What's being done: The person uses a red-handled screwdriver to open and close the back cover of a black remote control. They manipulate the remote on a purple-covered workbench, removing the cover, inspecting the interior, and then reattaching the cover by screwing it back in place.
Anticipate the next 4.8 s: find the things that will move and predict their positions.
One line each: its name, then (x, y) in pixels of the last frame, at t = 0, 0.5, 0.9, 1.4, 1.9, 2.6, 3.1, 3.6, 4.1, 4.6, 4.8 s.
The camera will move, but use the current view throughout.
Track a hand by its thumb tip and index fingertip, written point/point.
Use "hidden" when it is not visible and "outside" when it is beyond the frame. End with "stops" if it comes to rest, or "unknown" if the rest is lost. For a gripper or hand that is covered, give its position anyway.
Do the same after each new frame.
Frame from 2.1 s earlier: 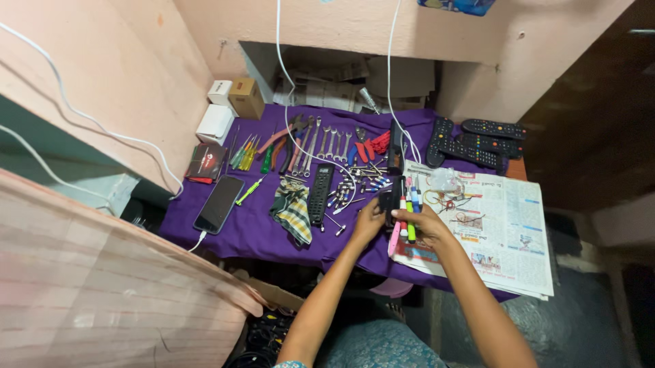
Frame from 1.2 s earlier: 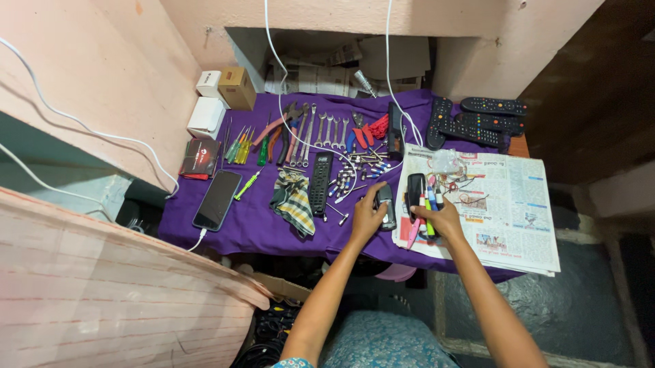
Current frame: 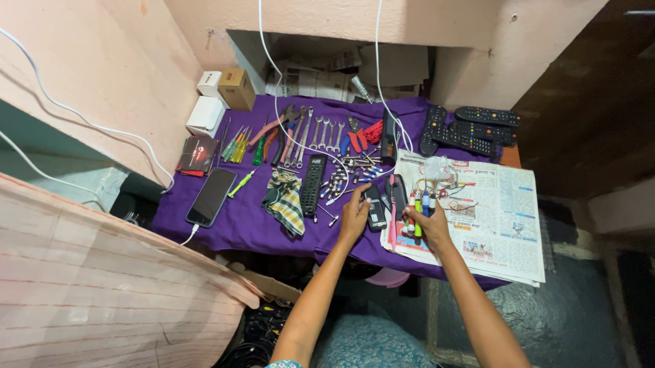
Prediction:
bunch of colourful precision screwdrivers: (422, 210) (435, 212) (429, 215) (423, 218) (418, 213) (416, 203) (418, 198) (432, 188) (388, 173) (389, 167) (384, 165)
left hand: (369, 200)/(368, 186) (368, 201)/(368, 187) (369, 202)/(370, 189) (369, 203)/(369, 190) (367, 202)/(367, 190) (363, 203)/(363, 192) (361, 205)/(364, 197) (361, 205)/(364, 197) (412, 191)/(399, 151) (407, 171)/(396, 156) (409, 172)/(390, 149)
right hand: (408, 209)/(413, 204) (420, 209)/(430, 207) (420, 218)/(435, 212) (420, 222)/(440, 200) (402, 226)/(429, 197) (397, 220)/(422, 189) (412, 215)/(416, 183) (418, 202)/(445, 172) (380, 172)/(391, 145) (395, 168)/(390, 137) (378, 168)/(382, 139)

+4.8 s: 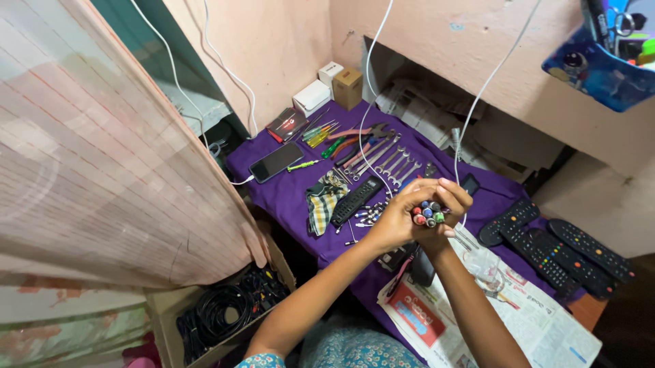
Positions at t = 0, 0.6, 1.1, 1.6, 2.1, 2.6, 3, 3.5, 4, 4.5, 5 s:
bunch of colourful precision screwdrivers: (428, 214) (430, 157) (427, 150) (432, 154) (422, 149) (421, 149) (420, 151) (426, 160) stops
left hand: (447, 233)/(442, 202) (380, 152)/(399, 134) (400, 133)/(425, 133) (403, 130)/(404, 107) (433, 152)/(426, 115) (431, 155)/(423, 108) (430, 155)/(422, 109) (431, 162)/(428, 116) (435, 161)/(429, 116) (431, 163)/(428, 115) (434, 167)/(428, 111)
right hand: (420, 212)/(441, 190) (403, 150)/(431, 139) (401, 144)/(422, 132) (408, 150)/(425, 140) (407, 151)/(420, 139) (404, 154)/(424, 140) (403, 157)/(421, 142) (406, 161)/(425, 150) (406, 162)/(425, 150) (405, 157)/(428, 143) (408, 154)/(430, 140)

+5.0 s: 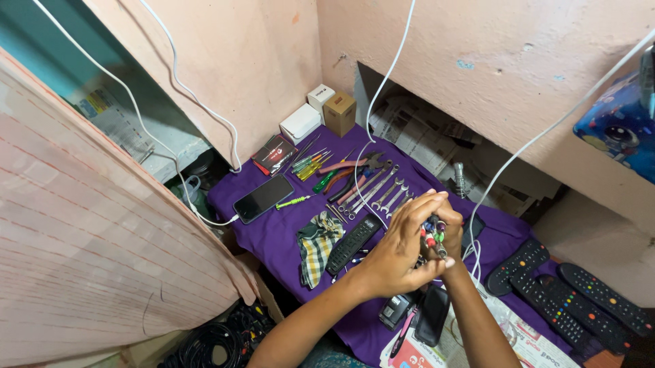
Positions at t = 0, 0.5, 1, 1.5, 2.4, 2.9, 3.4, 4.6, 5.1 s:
left hand: (447, 262)/(437, 198) (441, 256)/(425, 225) (438, 252)/(430, 242) (429, 246)/(422, 238) (452, 256)/(447, 247) (447, 251)/(443, 242) (435, 237)/(431, 229) (432, 245)/(427, 237) (425, 233)/(422, 226)
right hand: (413, 221)/(438, 208) (407, 218)/(439, 206) (412, 217)/(438, 206) (408, 221)/(435, 205) (405, 220)/(435, 208) (400, 225)/(427, 208) (401, 227)/(423, 209) (403, 230)/(428, 205) (403, 229)/(424, 203)

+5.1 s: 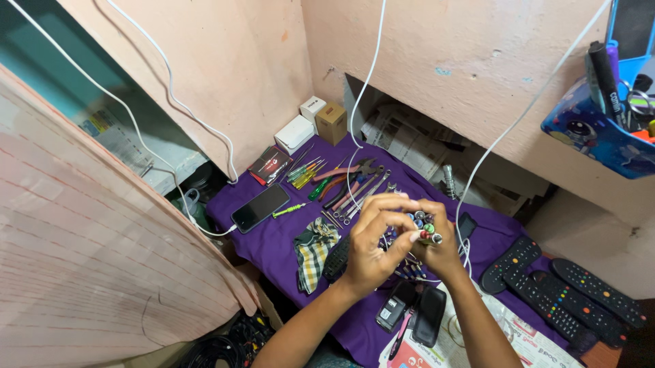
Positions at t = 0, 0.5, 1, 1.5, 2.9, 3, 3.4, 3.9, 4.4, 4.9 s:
black handset body (remote or keypad phone): (395, 306) (395, 306) (395, 306) (395, 306) (395, 306) (414, 317) (419, 303) (406, 279) (364, 246) (382, 215)
bunch of colourful precision screwdrivers: (426, 227) (420, 240) (441, 294) (510, 363) (468, 328) stops
red-handled screwdriver with white cap: hidden (399, 241) (395, 280) (413, 310) (443, 313) (460, 318) (485, 327) (511, 288) (455, 231) (461, 198)
left hand: (415, 233)/(411, 226) (394, 210)/(395, 206) (371, 242)/(373, 241) (408, 268)/(410, 268) (412, 279)/(409, 278) (418, 300)/(404, 285) (423, 320)/(404, 286) (416, 276)/(413, 260) (347, 220)/(372, 213) (376, 188)/(397, 182)
right hand: (398, 232)/(417, 206) (395, 254)/(400, 245) (420, 312)/(429, 294) (486, 366)/(508, 362) (442, 328)/(447, 315) (456, 329)/(461, 314) (473, 323)/(478, 317) (499, 284)/(508, 283) (463, 228)/(451, 224) (432, 195)/(440, 190)

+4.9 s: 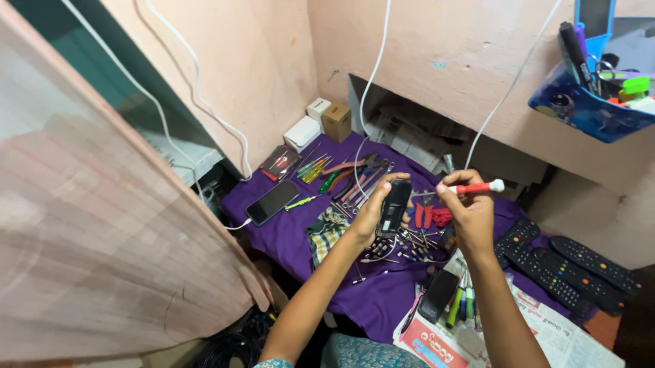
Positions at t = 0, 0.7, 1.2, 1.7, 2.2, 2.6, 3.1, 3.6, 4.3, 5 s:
black handset body (remote or keypad phone): (394, 208) (459, 200) (627, 269) outside outside outside outside outside outside outside
red-handled screwdriver with white cap: (469, 188) (547, 215) outside outside outside outside outside outside outside outside
left hand: (387, 182)/(406, 176) (456, 187)/(479, 191) (627, 256)/(653, 281) outside outside outside outside outside outside outside
right hand: (441, 186)/(448, 181) (515, 204)/(520, 199) outside outside outside outside outside outside outside outside

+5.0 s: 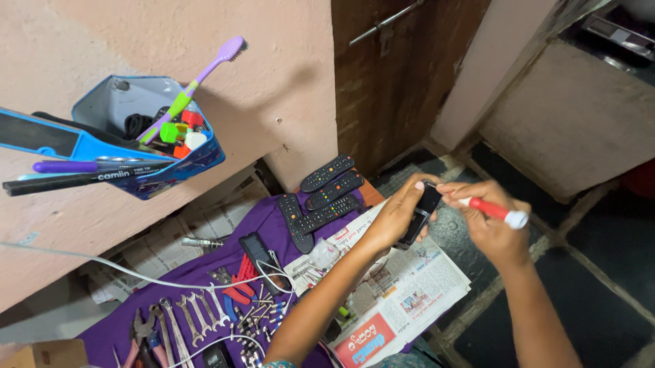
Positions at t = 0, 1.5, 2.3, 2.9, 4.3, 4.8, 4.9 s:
black handset body (remote or keypad phone): (420, 214) (397, 216) (391, 214) (388, 213) (383, 208) (365, 195) (362, 196)
red-handled screwdriver with white cap: (486, 208) (444, 181) (439, 174) (438, 175) (426, 171) (417, 186) (407, 183)
left hand: (419, 183)/(439, 185) (391, 182)/(415, 179) (384, 179)/(406, 178) (382, 177)/(402, 179) (378, 172)/(399, 172) (361, 174)/(376, 164) (362, 178)/(373, 164)
right hand: (453, 194)/(458, 192) (420, 181)/(454, 155) (415, 173)/(467, 171) (407, 171)/(457, 170) (412, 173)/(451, 156) (405, 188)/(412, 172) (402, 188)/(407, 174)

